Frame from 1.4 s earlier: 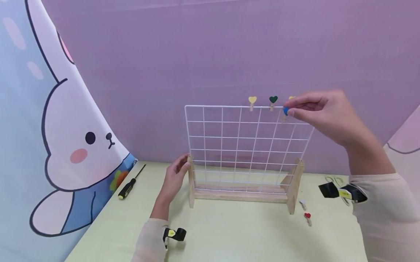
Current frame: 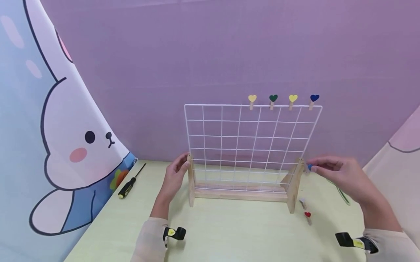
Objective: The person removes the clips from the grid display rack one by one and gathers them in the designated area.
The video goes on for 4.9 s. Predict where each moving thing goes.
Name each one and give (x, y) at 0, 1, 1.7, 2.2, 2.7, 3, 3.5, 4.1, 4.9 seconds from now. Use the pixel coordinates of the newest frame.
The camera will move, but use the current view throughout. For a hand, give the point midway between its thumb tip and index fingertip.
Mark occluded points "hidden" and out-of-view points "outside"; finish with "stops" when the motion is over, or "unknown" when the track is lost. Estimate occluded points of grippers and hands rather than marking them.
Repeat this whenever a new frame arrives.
light blue heart clip: (308, 169) (313, 193) (313, 204) stops
right hand: (309, 167) (311, 190) (312, 201) (309, 201) (308, 201) (309, 201) (307, 201) (308, 200) (338, 152)

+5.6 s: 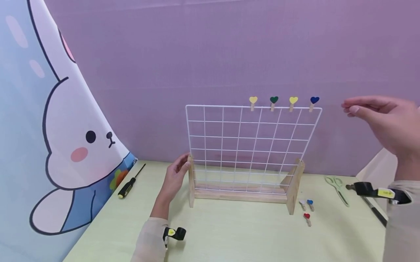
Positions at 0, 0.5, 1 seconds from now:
right hand: (347, 106) (336, 86) (311, 78)

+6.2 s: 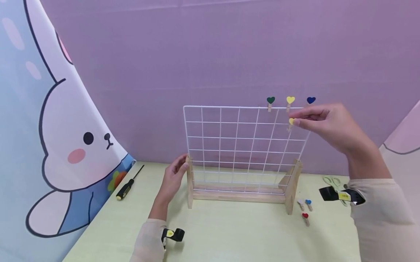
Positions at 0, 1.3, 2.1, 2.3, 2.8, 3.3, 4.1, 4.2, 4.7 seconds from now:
pale yellow heart clip: (291, 124) (307, 179) (314, 197) (315, 204) (314, 216) stops
right hand: (292, 121) (307, 176) (314, 194) (315, 201) (313, 213) (313, 214) (311, 214) (311, 214) (315, 211)

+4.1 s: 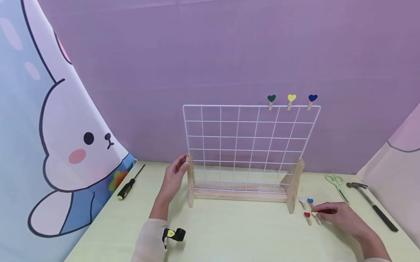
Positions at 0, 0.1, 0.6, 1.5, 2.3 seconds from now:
right hand: (314, 214) (314, 214) (317, 211) (346, 137) (333, 100)

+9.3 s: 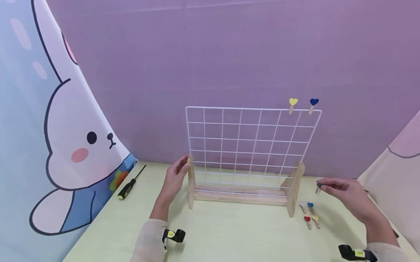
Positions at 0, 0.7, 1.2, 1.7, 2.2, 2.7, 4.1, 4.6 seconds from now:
green heart clip: (319, 187) (321, 202) (321, 209) (320, 207) stops
right hand: (319, 186) (321, 201) (320, 208) (318, 206) (316, 205) (315, 204) (337, 114) (324, 99)

